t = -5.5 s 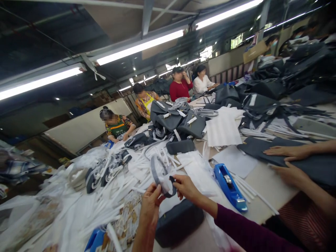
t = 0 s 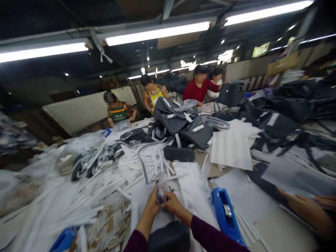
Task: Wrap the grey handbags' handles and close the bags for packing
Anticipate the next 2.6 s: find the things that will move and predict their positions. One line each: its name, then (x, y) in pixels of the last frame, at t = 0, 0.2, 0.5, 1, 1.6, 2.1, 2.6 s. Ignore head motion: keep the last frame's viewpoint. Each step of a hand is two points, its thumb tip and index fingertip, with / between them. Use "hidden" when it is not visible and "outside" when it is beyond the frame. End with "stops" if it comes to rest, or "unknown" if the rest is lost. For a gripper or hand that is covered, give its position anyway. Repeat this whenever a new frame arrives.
grey handbag with strap and white foam wrap: (160, 225) (160, 226) (160, 226) (159, 224) (158, 227) (156, 232) (155, 233)
left hand: (158, 184)/(163, 189) (159, 184)/(163, 188) (155, 187)/(157, 194) (160, 192)/(160, 198) (162, 198)/(161, 200) (169, 214)/(167, 212) (172, 213)/(169, 212)

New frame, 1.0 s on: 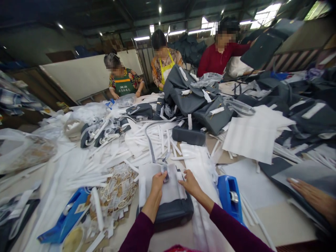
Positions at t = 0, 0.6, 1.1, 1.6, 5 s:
grey handbag with strap and white foam wrap: (165, 197) (163, 201) (160, 206) (160, 207) (127, 226)
left hand: (169, 172)/(167, 176) (169, 176)/(167, 178) (175, 192)/(173, 189) (179, 192)/(175, 190) unknown
right hand: (181, 181)/(183, 173) (180, 197)/(182, 198) (177, 198)/(175, 198) (175, 194)/(178, 195) outside

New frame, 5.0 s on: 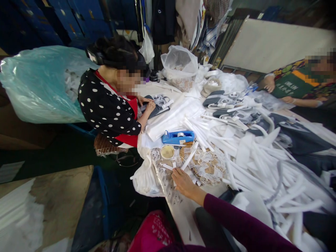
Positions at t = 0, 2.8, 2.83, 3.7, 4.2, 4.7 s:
grey handbag with strap and white foam wrap: (239, 224) (239, 224) (239, 224) (250, 240) (255, 248) outside
strip of clear tape: hidden hidden hidden (235, 184) outside outside
right hand: (176, 185)/(172, 178) (174, 173)/(175, 175) (175, 173)/(175, 174) (250, 192)/(245, 192) outside outside

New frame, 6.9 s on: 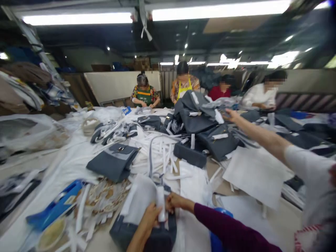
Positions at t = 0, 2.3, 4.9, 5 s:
grey handbag with strap and white foam wrap: (145, 217) (148, 217) (145, 222) (145, 224)
right hand: (166, 210)/(169, 210) (168, 211)/(166, 205) (154, 205)/(155, 206) (156, 208)/(156, 209)

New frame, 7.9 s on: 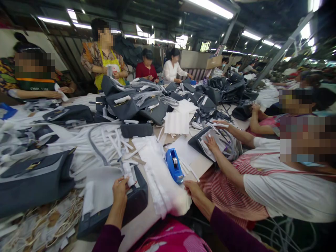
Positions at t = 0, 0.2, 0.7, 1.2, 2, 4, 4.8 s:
grey handbag with strap and white foam wrap: (112, 202) (112, 200) (112, 203) (111, 207) (111, 201) (104, 199) (97, 171)
strip of clear tape: (182, 182) (170, 182) (131, 181) (124, 179) (131, 174) hidden hidden
left hand: (129, 177)/(125, 178) (129, 177)/(124, 178) (128, 177)/(122, 180) (127, 178)/(121, 180) (129, 177)/(124, 178) (76, 198)/(80, 185) (91, 157)/(93, 159)

